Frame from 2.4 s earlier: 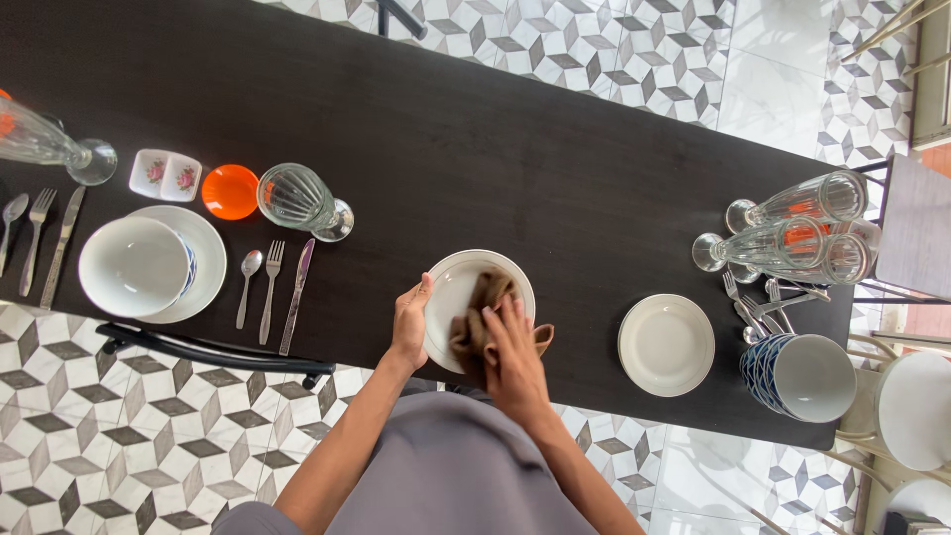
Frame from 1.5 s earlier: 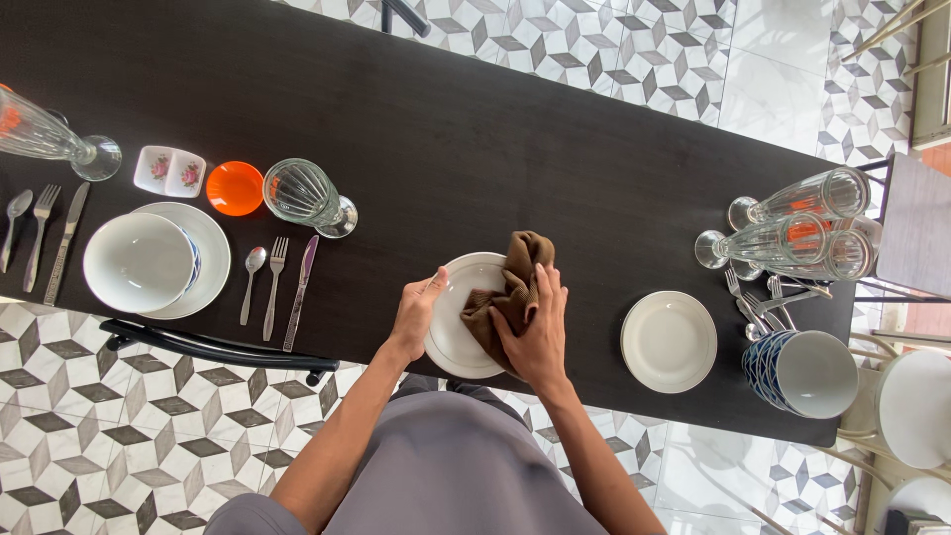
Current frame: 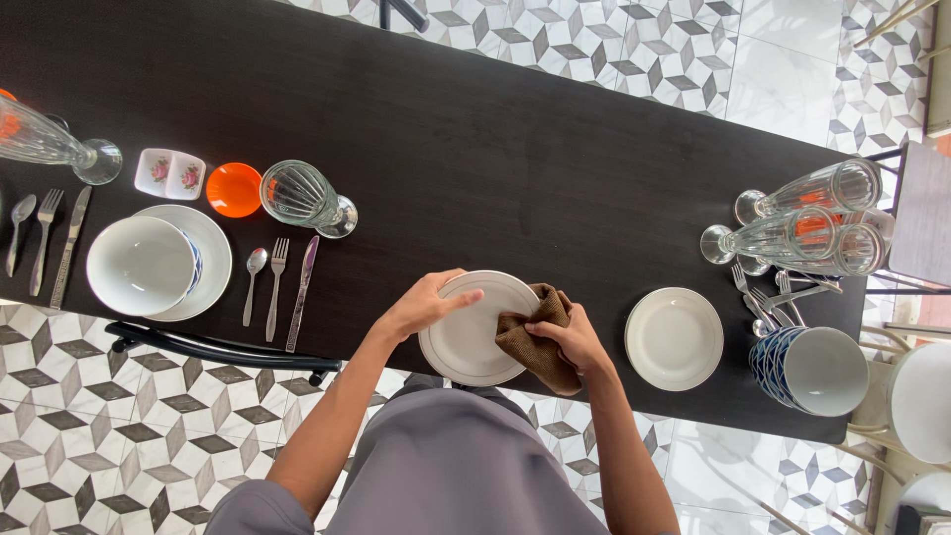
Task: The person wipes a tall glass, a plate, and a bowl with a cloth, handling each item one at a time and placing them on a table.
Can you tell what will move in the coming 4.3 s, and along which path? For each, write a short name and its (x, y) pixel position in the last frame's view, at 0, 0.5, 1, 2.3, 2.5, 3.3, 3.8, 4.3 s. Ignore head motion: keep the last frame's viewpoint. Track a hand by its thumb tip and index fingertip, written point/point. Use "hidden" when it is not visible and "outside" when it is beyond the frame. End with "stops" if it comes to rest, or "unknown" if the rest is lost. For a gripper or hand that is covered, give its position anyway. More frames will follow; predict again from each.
white plate with thin rim line: (480, 327) (479, 275) (490, 266) (461, 298) (451, 285) (443, 314) (428, 349) (410, 356)
brown cloth: (539, 337) (505, 328) (520, 314) (473, 334) (479, 335) (485, 383) (486, 401) (460, 443)
left hand: (480, 295)/(477, 291) (431, 263)/(449, 265) (442, 260)/(458, 263) (415, 287)/(463, 282) (393, 275)/(435, 269) (395, 299)/(423, 298) (395, 321)/(409, 307) (369, 346)/(374, 324)
right hand: (528, 328)/(530, 303) (507, 309)/(527, 297) (516, 313)/(529, 303) (492, 272)/(515, 251) (499, 300)/(516, 290) (531, 329)/(494, 329) (495, 345)/(499, 323) (462, 392)/(464, 369)

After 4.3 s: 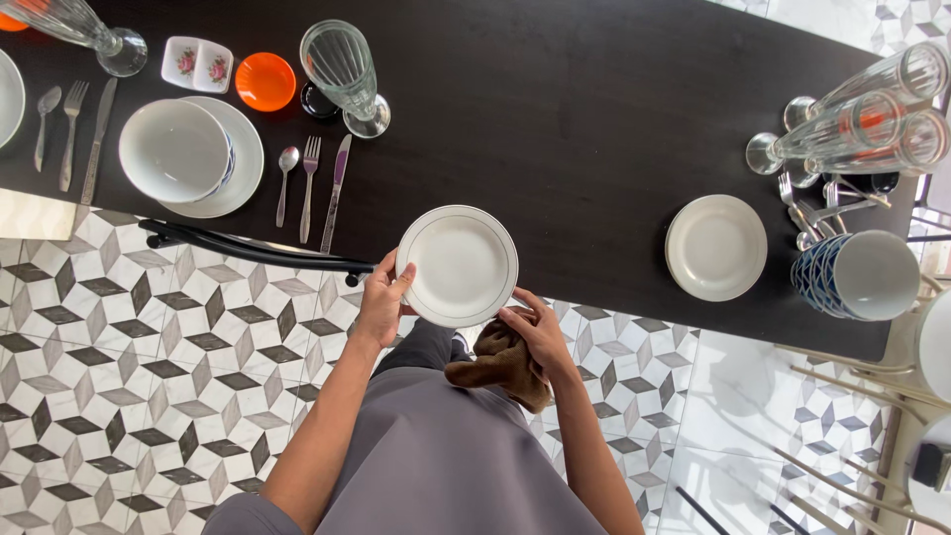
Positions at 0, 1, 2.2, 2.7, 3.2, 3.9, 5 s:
white plate with thin rim line: (458, 266) (447, 220) stops
brown cloth: (502, 364) (477, 308) (488, 305) (563, 317) (635, 338) (744, 359) (827, 327)
left hand: (412, 264)/(415, 246) (407, 241)/(402, 212) (439, 269)/(436, 254) (560, 310)/(560, 282) (643, 294)/(639, 296) (762, 317)/(753, 312) (802, 275)/(806, 234)
right hand: (504, 314)/(505, 294) (487, 257)/(498, 235) (536, 262)/(532, 257) (625, 281)/(595, 276) (642, 359)/(647, 342) (775, 359)/(766, 345) (852, 321)/(829, 312)

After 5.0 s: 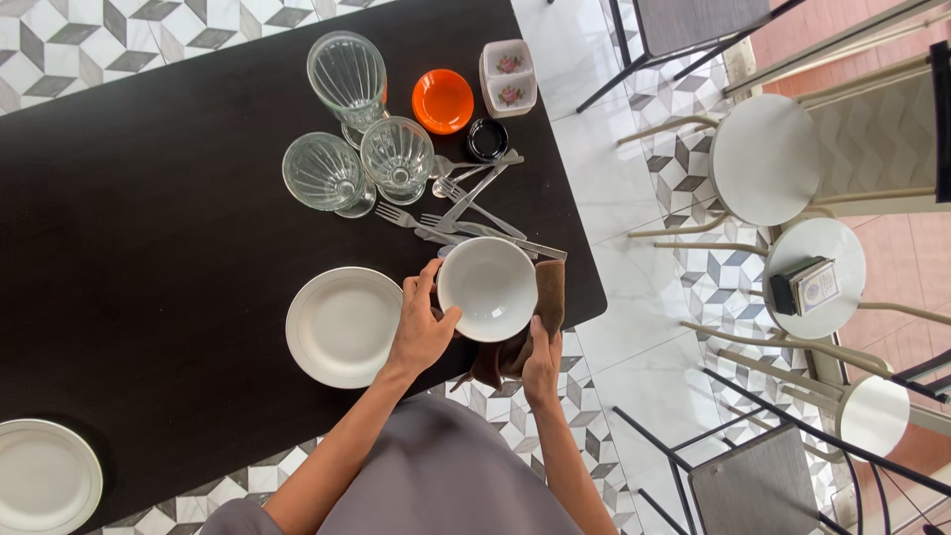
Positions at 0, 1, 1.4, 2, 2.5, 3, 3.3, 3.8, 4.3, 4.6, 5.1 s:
brown cloth: (523, 334) (539, 329) (465, 371) (262, 464) (206, 493) (176, 456) (172, 473) (216, 433) (235, 436) (185, 453) (163, 448)
blue and white patterned bowl: (487, 288) (449, 354) (362, 442) (183, 533) (117, 533) outside outside outside (118, 505) outside (15, 506)
left hand: (453, 310)/(441, 259) (420, 367)/(409, 302) (331, 438)/(331, 369) (166, 492)/(198, 431) (110, 476)/(155, 429) (83, 472)/(161, 432) (89, 484)/(173, 449) (91, 485)/(159, 431) (90, 476)/(135, 423) (99, 470)/(160, 424) outside/(37, 422)
right hand: (538, 319)/(525, 311) (532, 355)/(520, 338) (471, 411)/(468, 385) (231, 509)/(233, 448) outside/(176, 527) (177, 509)/(173, 482) (165, 486)/(120, 443) (179, 448)/(175, 430) (224, 432)/(231, 395) (173, 437)/(159, 419) (141, 447)/(154, 417)

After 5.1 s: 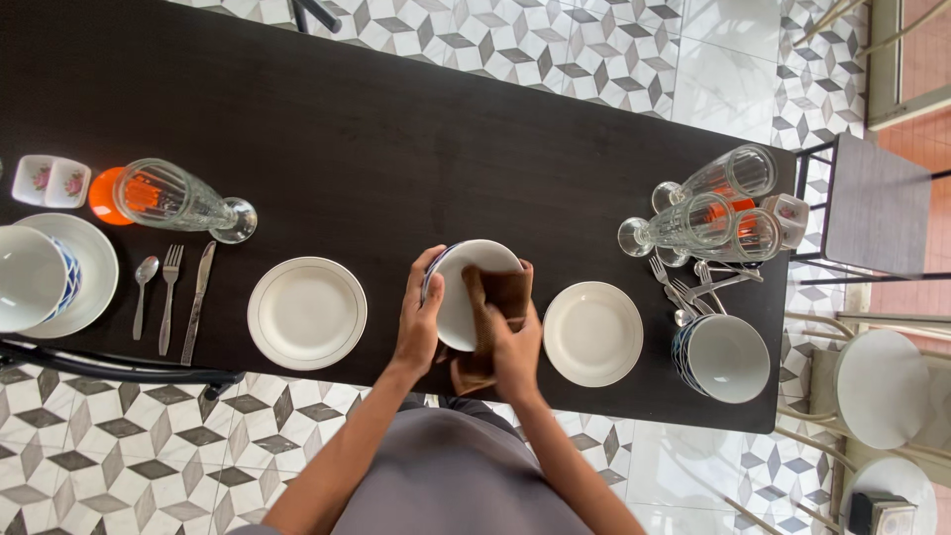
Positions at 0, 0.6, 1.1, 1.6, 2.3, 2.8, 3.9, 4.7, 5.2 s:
brown cloth: (492, 317) (493, 324) (477, 333) (489, 328) (475, 332) (508, 336) (494, 328) (487, 330) (485, 317)
blue and white patterned bowl: (473, 294) (470, 355) (462, 307) (458, 337) (458, 307) (465, 314) (476, 338) (475, 343) (473, 320)
left hand: (434, 274)/(444, 253) (464, 328)/(463, 294) (420, 295)/(431, 271) (437, 305)/(454, 295) (415, 292)/(427, 275) (418, 296)/(455, 296) (478, 344)/(489, 313) (474, 342)/(497, 339) (463, 330)/(477, 303)
right hand: (488, 307)/(491, 293) (496, 326)/(479, 299) (460, 332)/(489, 312) (478, 318)/(482, 293) (461, 334)/(482, 308) (531, 319)/(514, 303) (496, 331)/(505, 293) (496, 300)/(486, 283) (474, 337)/(471, 299)

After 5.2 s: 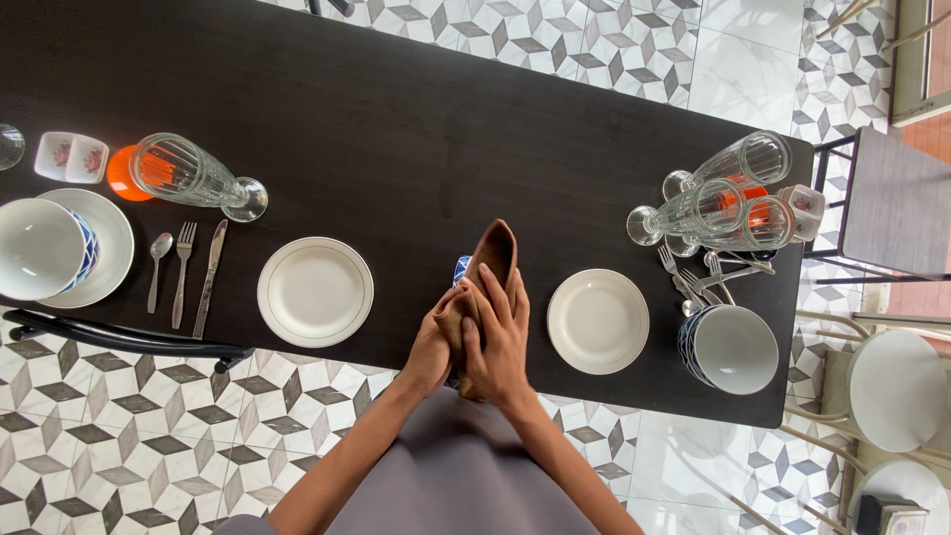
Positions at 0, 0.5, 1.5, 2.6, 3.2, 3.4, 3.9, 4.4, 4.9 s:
brown cloth: (483, 297) (507, 323) (496, 310) (491, 311) (509, 307) (524, 313) (522, 312) (522, 309) (499, 323)
blue and white patterned bowl: (473, 302) (478, 297) (471, 297) (478, 311) (494, 309) (508, 313) (508, 321) (503, 319) (488, 327)
left hand: (462, 311)/(477, 285) (453, 298)/(479, 287) (456, 296)/(475, 282) (471, 319)/(487, 297) (487, 318)/(503, 297) (499, 326)/(518, 309) (500, 333)/(518, 314) (495, 333)/(513, 312) (457, 319)/(490, 302)
right hand: (472, 317)/(470, 280) (511, 310)/(496, 294) (499, 302)/(511, 264) (494, 320)/(514, 275) (508, 313)/(516, 269) (542, 281)/(520, 259) (538, 289)/(522, 264) (510, 326)/(514, 282) (483, 354)/(495, 306)

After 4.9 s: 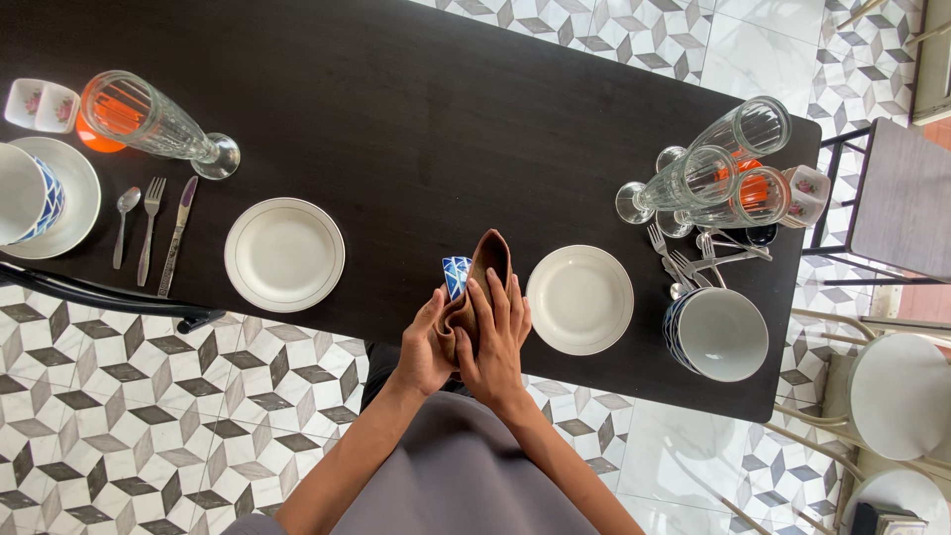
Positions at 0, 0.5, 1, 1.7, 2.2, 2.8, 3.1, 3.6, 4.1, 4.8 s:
brown cloth: (475, 297) (478, 291) (511, 310) (511, 297) (507, 296) (498, 300) (507, 301) (491, 310) (490, 300) (487, 290)
blue and white patterned bowl: (465, 302) (475, 300) (482, 306) (479, 304) (481, 302) (476, 300) (479, 293) (479, 308) (478, 312) (481, 284)
left hand: (432, 291)/(470, 277) (490, 350)/(495, 315) (461, 343)/(477, 330) (462, 306)/(484, 290) (462, 313)/(484, 298) (471, 317)/(491, 301) (468, 311)/(485, 300) (474, 335)/(489, 334) (473, 351)/(485, 348) (478, 308)/(495, 288)
right hand: (458, 328)/(473, 280) (478, 280)/(480, 252) (514, 275)/(492, 266) (534, 280)/(513, 251) (537, 266)/(526, 235) (516, 269)/(512, 235) (511, 286)/(506, 273) (496, 268)/(485, 252) (491, 278)/(487, 245) (491, 269)/(491, 231)

